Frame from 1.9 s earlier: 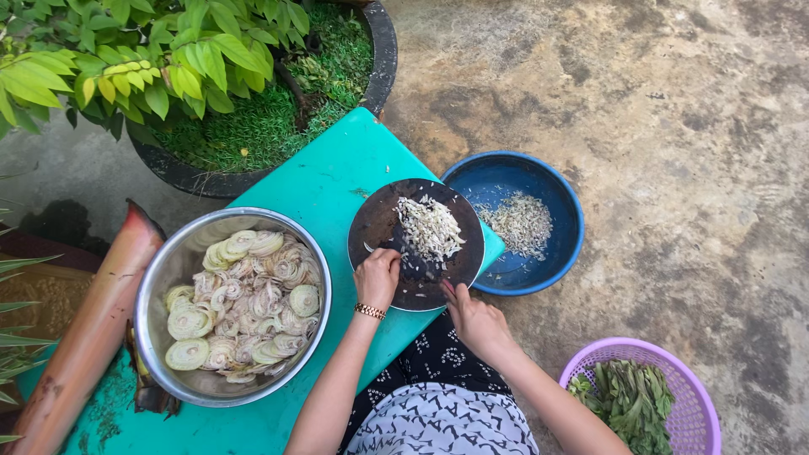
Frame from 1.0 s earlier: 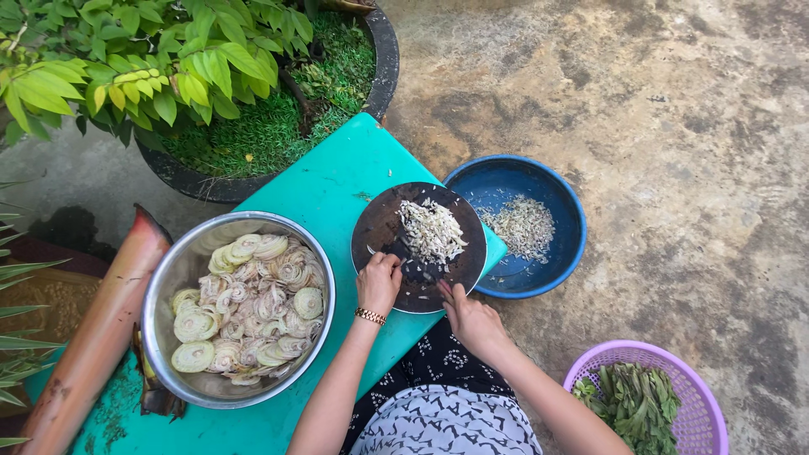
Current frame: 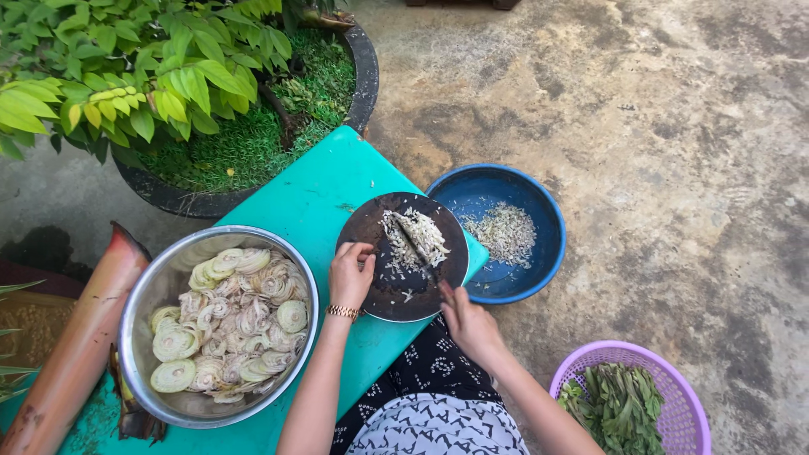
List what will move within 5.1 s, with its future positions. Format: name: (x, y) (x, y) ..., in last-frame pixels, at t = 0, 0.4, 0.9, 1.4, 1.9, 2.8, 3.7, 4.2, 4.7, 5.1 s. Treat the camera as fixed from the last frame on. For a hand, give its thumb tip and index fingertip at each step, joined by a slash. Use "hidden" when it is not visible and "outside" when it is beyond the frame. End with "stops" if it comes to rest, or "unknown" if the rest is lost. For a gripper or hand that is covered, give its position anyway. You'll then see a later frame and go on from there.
kitchen knife with reddish handle: (422, 255) (462, 237) (449, 253) (447, 259) (409, 259) (398, 272) (386, 265) (384, 264) (382, 262) (381, 272)
pile of chopped banana stem: (418, 238) (402, 229) (411, 230) (405, 233) stops
left hand: (372, 256)/(370, 250) (449, 258)/(451, 244) (401, 271)/(407, 269) (417, 288)/(405, 270) (393, 270)/(385, 270) (371, 274)/(363, 258) (371, 267)/(370, 265) stops
right hand: (445, 307)/(456, 301) (474, 288)/(489, 286) (462, 297)/(475, 291) (460, 303)/(474, 297) (441, 315)/(452, 306) (428, 323)/(440, 314) (412, 312)/(419, 303) (411, 308)/(421, 302) (408, 305)/(417, 297) (411, 317)/(420, 310)

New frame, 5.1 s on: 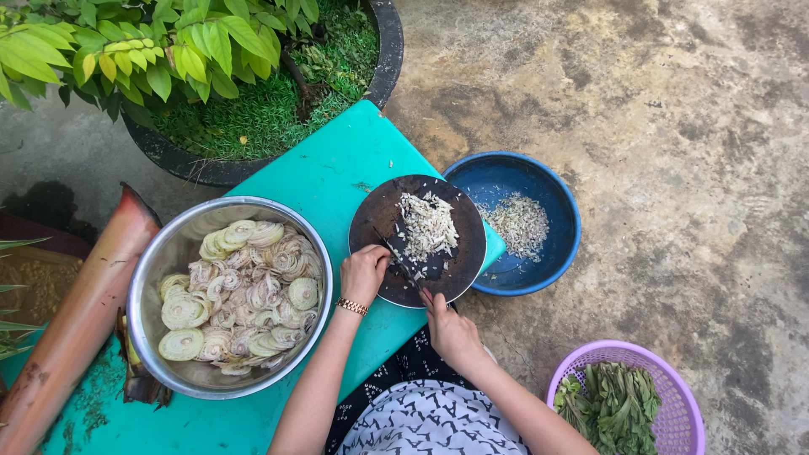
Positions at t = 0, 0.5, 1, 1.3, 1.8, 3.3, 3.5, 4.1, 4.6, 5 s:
kitchen knife with reddish handle: (401, 263) (397, 261) (394, 267) (405, 273) (403, 262) (522, 209) (511, 207) (420, 244) (421, 252) (427, 249)
left hand: (386, 257)/(387, 255) (383, 261)/(382, 258) (379, 263)/(378, 258) (381, 263)/(379, 261) (373, 260)/(373, 243) (412, 278)/(408, 264) (414, 279)/(409, 263) (229, 273)/(217, 262) (270, 235)/(262, 229) (257, 236)/(247, 234)
right hand: (428, 312)/(437, 306) (424, 310)/(433, 303) (425, 315)/(434, 305) (433, 320)/(443, 305) (435, 315)/(444, 305) (530, 251)/(543, 248) (519, 255)/(533, 250) (441, 286)/(454, 277) (446, 295)/(458, 284) (449, 294)/(461, 285)

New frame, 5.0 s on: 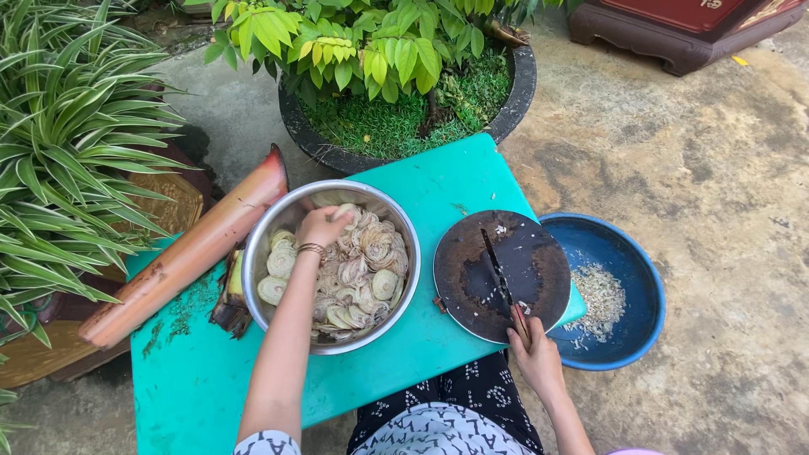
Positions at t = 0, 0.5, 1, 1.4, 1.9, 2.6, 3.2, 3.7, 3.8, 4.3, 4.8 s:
stack of banana stem slices: (343, 214) (345, 215) (475, 277) (487, 270) (494, 270) (495, 270) (492, 272) (490, 273) stops
left hand: (350, 215)/(340, 210) (350, 223)/(336, 190) (475, 279)/(472, 248) (485, 274)/(483, 247) (490, 270)/(491, 260) (489, 269)/(490, 259) (483, 268)/(486, 260) stops
right hand: (509, 331)/(523, 326) (511, 334)/(525, 328) (513, 338)/(526, 335) (522, 347)/(532, 344) (512, 341)/(522, 330) (512, 345)/(522, 342) (517, 346)/(526, 336) (511, 322)/(520, 315) (514, 337)/(524, 328) (506, 320)/(517, 315) (512, 340)/(520, 340)

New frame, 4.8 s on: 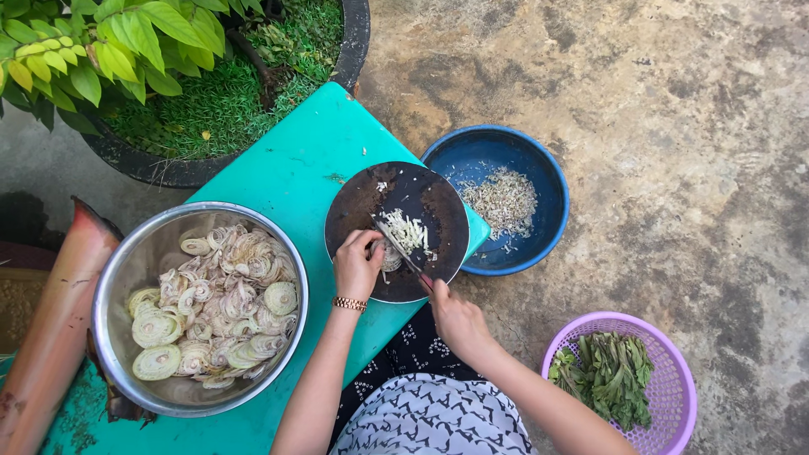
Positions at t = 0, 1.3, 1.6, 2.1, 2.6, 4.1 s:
kitchen knife with reddish handle: (403, 254) (407, 258) (412, 243) (401, 254) (428, 243) (419, 236)
stack of banana stem slices: (388, 253) (390, 254) (391, 248) (384, 251) (393, 236) (396, 228)
left hand: (381, 248)/(378, 239) (379, 248)/(374, 243) (378, 248)/(373, 242) (372, 247)/(368, 239) (384, 234)/(385, 224) (394, 237)/(390, 227)
right hand: (436, 299)/(443, 296) (440, 304)/(446, 300) (444, 294)/(454, 282) (433, 301)/(439, 290) (445, 294)/(455, 282) (439, 283)/(450, 274)

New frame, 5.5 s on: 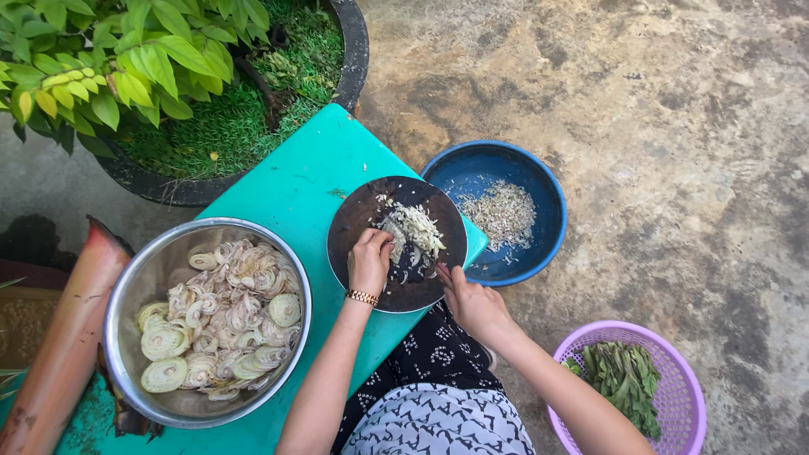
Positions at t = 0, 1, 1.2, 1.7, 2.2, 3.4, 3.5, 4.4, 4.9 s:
kitchen knife with reddish handle: (425, 252) (407, 253) (405, 243) (400, 253) (410, 269) (404, 266) (410, 262) stops
stack of banana stem slices: (396, 236) (406, 238) (405, 236) (408, 237) stops
left hand: (390, 247)/(389, 241) (389, 250)/(387, 245) (386, 250)/(384, 244) (387, 252)/(385, 248) (385, 258)/(383, 252) (381, 257)/(381, 254) (381, 259)/(379, 256) (381, 282)/(377, 274) (380, 280)/(378, 277)
right hand: (446, 292)/(455, 281) (436, 292)/(444, 290) (431, 285)/(439, 274) (432, 291)/(438, 286) (451, 308)/(453, 303) (431, 298)/(439, 291) (436, 298)/(444, 288) (435, 303)/(442, 293) (438, 307)/(449, 297)

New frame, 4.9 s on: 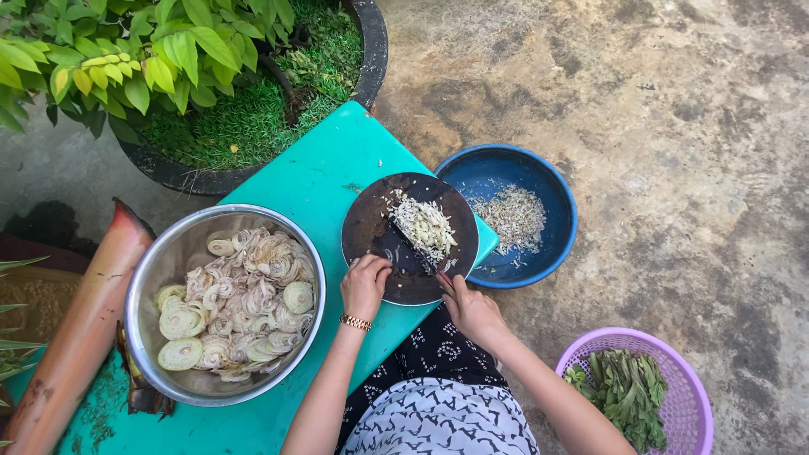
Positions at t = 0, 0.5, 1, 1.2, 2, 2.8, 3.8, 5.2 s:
kitchen knife with reddish handle: (422, 255) (418, 263) (407, 263) (409, 268) (400, 266) (404, 277) (425, 276) (423, 271)
left hand: (388, 269)/(387, 266) (384, 260)/(384, 259) (382, 261)/(382, 260) (382, 260)/(382, 261) (380, 260)/(380, 258) (389, 247)/(389, 243) (448, 235)/(449, 234) (382, 254)/(383, 252)
right hand: (444, 298)/(455, 289) (441, 302)/(449, 291) (436, 304)/(444, 296) (438, 309)/(446, 298) (427, 308)/(436, 299) (422, 313)/(427, 302) (443, 311)/(450, 296) (448, 307)/(453, 289)

